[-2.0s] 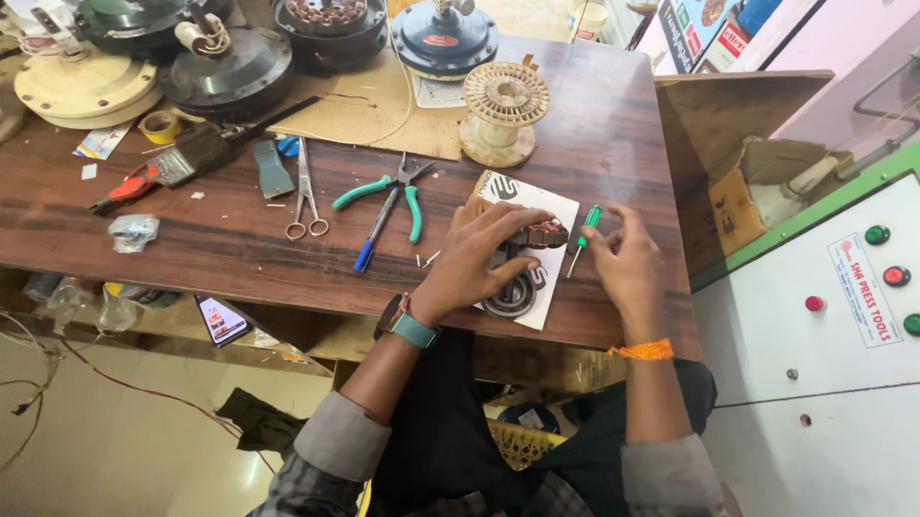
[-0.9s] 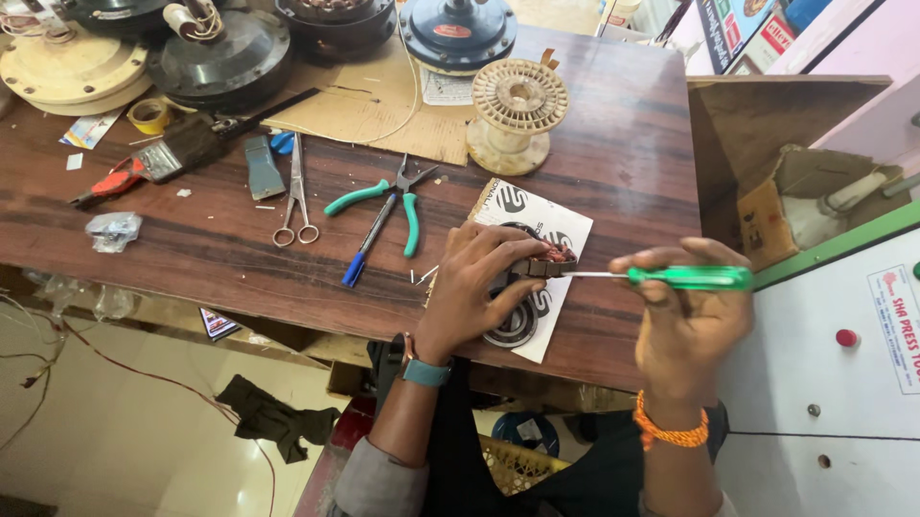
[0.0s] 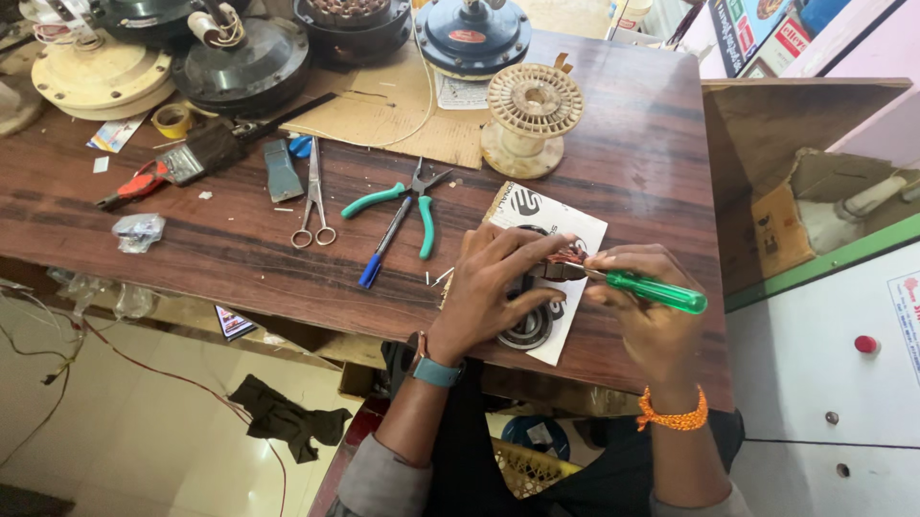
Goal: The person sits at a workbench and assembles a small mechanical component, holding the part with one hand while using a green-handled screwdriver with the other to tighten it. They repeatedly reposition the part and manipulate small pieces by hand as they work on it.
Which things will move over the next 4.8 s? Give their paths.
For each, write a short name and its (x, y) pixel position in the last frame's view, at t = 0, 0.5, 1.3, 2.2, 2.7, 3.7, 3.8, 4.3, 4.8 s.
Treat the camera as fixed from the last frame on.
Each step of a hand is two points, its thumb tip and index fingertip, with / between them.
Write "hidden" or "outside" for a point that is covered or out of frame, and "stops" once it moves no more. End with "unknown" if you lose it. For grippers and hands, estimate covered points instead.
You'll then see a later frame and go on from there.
green-handled screwdriver: (632, 284) (633, 258) (627, 233) (633, 318) (602, 325) (625, 322) (624, 323) (597, 336) (651, 310)
left hand: (562, 301)/(565, 239) (558, 293)/(568, 250) (553, 293)/(565, 251) (550, 301)/(567, 252) (552, 296)/(567, 253) (553, 300)/(564, 255) (552, 300)/(562, 256) (538, 301)/(561, 257) (548, 299)/(561, 251)
right hand: (587, 291)/(605, 264) (589, 262)/(595, 253) (584, 253)/(592, 239) (581, 297)/(589, 290) (555, 292)/(565, 288) (575, 288)/(579, 291) (577, 287)/(581, 290) (554, 300)/(556, 294) (597, 290)/(599, 282)

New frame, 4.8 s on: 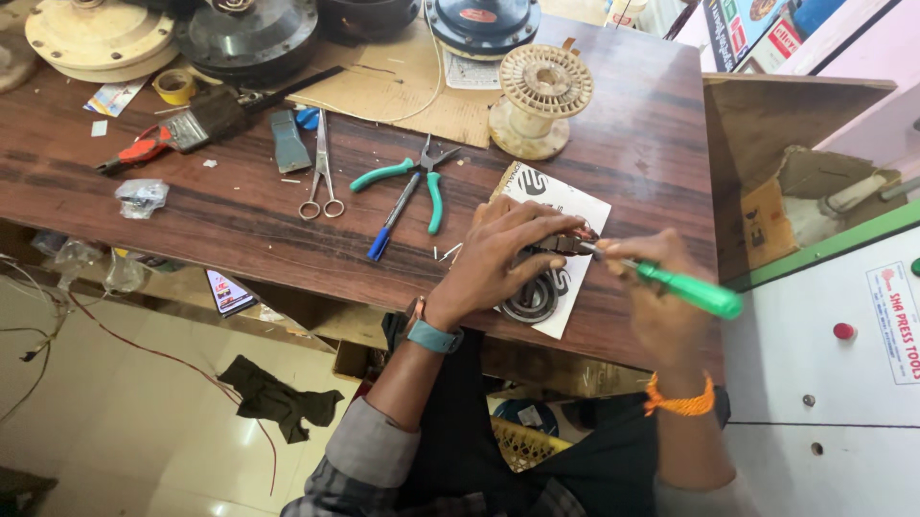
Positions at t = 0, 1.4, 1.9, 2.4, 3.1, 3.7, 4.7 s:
green-handled screwdriver: (664, 277) (656, 235) (637, 239) (614, 237) (654, 234) (651, 246) (634, 247)
small motor stator with copper windings: (561, 241) (560, 239) (561, 238) (553, 239) (572, 239) (582, 236) (575, 242)
left hand: (565, 267)/(581, 218) (560, 255)/(576, 222) (562, 252)/(576, 221) (560, 253)/(571, 224) (570, 259)/(586, 222) (574, 275)/(590, 205) (563, 281)/(559, 273)
right hand: (612, 258)/(615, 250) (600, 233)/(606, 230) (586, 239)/(590, 231) (583, 237)/(580, 224) (600, 235)/(602, 232) (650, 262)/(660, 273) (592, 294)/(589, 284)

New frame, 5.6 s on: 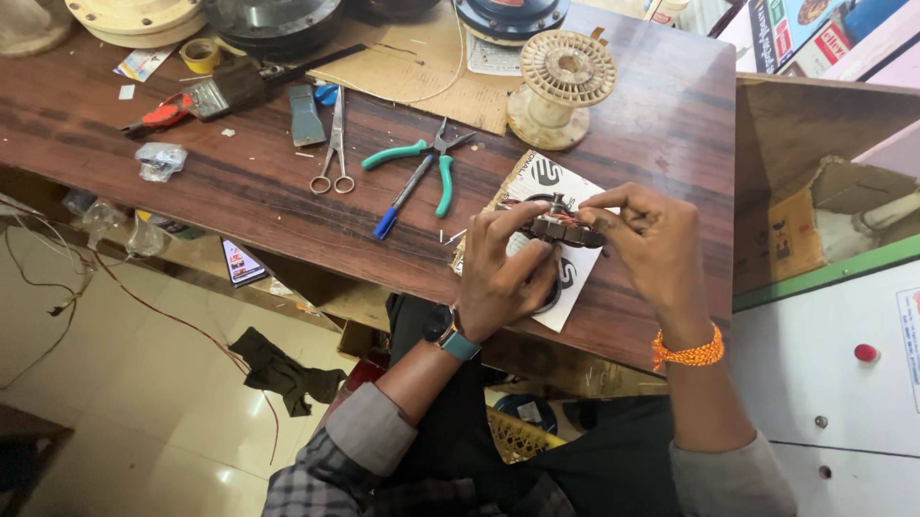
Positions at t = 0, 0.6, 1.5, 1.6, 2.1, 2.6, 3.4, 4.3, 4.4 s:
small motor stator with copper windings: (563, 228) (573, 229) (577, 231) (577, 230) (570, 229) (558, 225) (582, 231) (564, 230) (564, 229)
left hand: (554, 253)/(542, 249) (583, 260)/(578, 216) (571, 250)/(581, 212) (572, 250)/(589, 208) (565, 269)/(542, 250) (556, 253)/(541, 247) (581, 254)/(598, 220) (555, 252)/(540, 247) (555, 250)/(542, 245)
right hand: (586, 212)/(587, 207) (581, 191)/(584, 187) (583, 267)/(585, 263) (578, 271)/(579, 268) (582, 278)/(583, 270) (571, 202)/(577, 199) (603, 258)/(603, 247) (591, 221)/(597, 212) (583, 213)/(586, 205)

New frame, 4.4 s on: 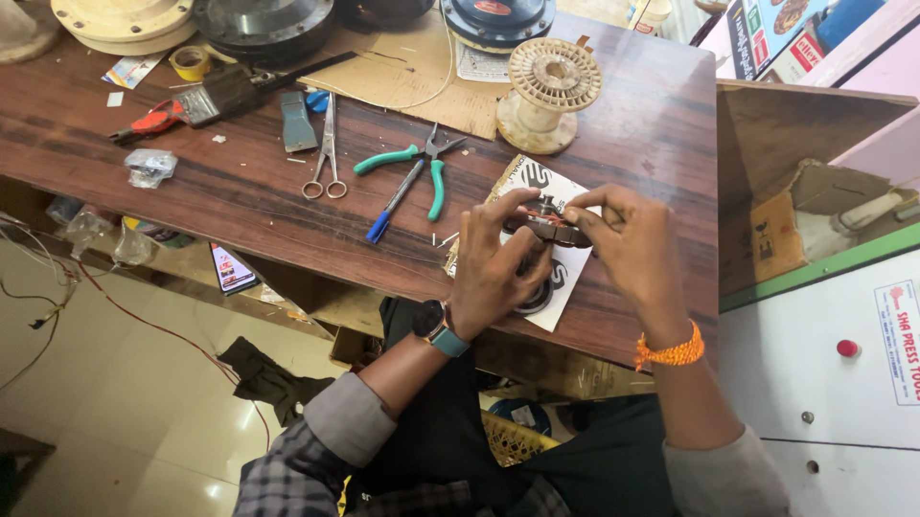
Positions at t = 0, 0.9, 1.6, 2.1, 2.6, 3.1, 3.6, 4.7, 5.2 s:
left hand: (546, 249)/(534, 244) (569, 251)/(583, 213) (555, 261)/(548, 249) (578, 269)/(550, 207) (571, 248)/(554, 199) (557, 253)/(538, 168) (562, 246)/(576, 215) (542, 249)/(527, 245) (563, 254)/(547, 222)
right hand: (573, 213)/(576, 205) (599, 251)/(594, 235) (586, 274)/(587, 260) (573, 232)/(576, 224) (566, 227)/(575, 217) (558, 207)/(559, 202) (601, 239)/(602, 237) (587, 236)/(591, 235) (562, 195)/(567, 196)

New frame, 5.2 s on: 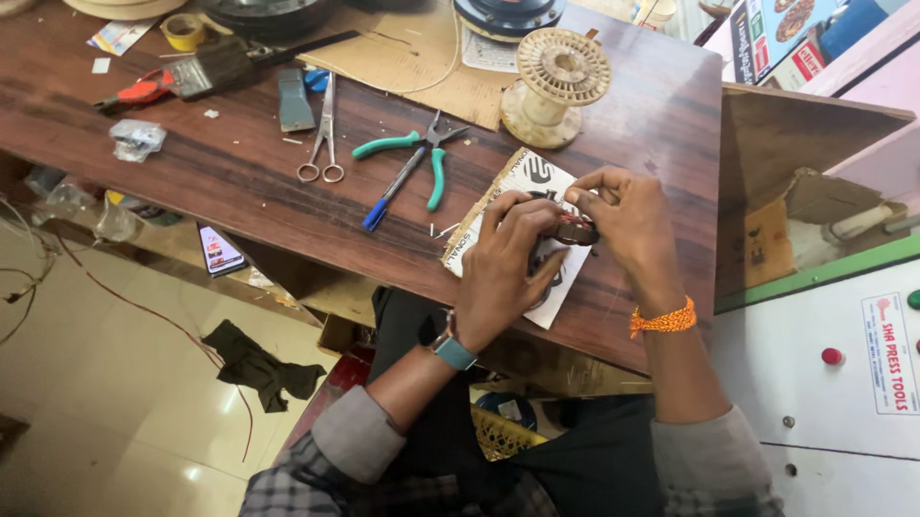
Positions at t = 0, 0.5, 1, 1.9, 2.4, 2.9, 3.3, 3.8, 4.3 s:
left hand: (569, 252)/(554, 218) (583, 250)/(579, 213) (567, 272)/(568, 257) (573, 266)/(576, 205) (579, 251)/(577, 212) (554, 266)/(560, 253) (548, 242)/(536, 238) (549, 250)/(557, 206) (574, 253)/(580, 215)
right hand: (568, 190)/(573, 192) (615, 268)/(615, 264) (560, 289)/(563, 280) (581, 195)/(583, 195) (602, 259)/(607, 258) (558, 284)/(558, 276) (581, 223)/(591, 217) (564, 194)/(563, 192) (609, 264)/(607, 254)

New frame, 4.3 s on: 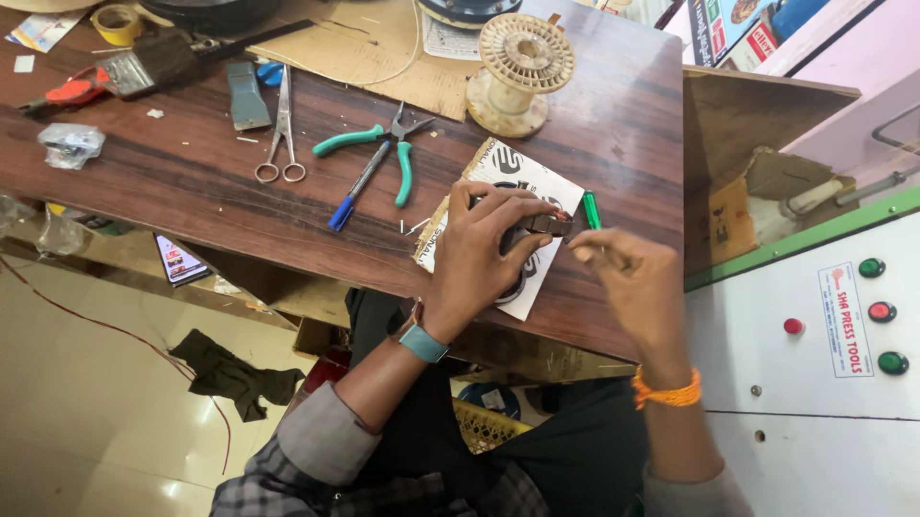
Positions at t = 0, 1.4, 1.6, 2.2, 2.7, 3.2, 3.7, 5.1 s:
left hand: (546, 244)/(550, 205) (541, 255)/(529, 204) (544, 246)/(538, 203) (524, 254)/(559, 234) (532, 271)/(539, 256) (523, 242)/(505, 240) (521, 239)/(494, 241) (522, 273)/(534, 263)
right hand: (582, 253)/(579, 243) (536, 181)/(539, 183) (570, 192)/(571, 190) (539, 270)/(535, 260) (524, 298)/(518, 287) (547, 206)/(552, 201) (529, 186)/(532, 187) (534, 296)/(532, 286)

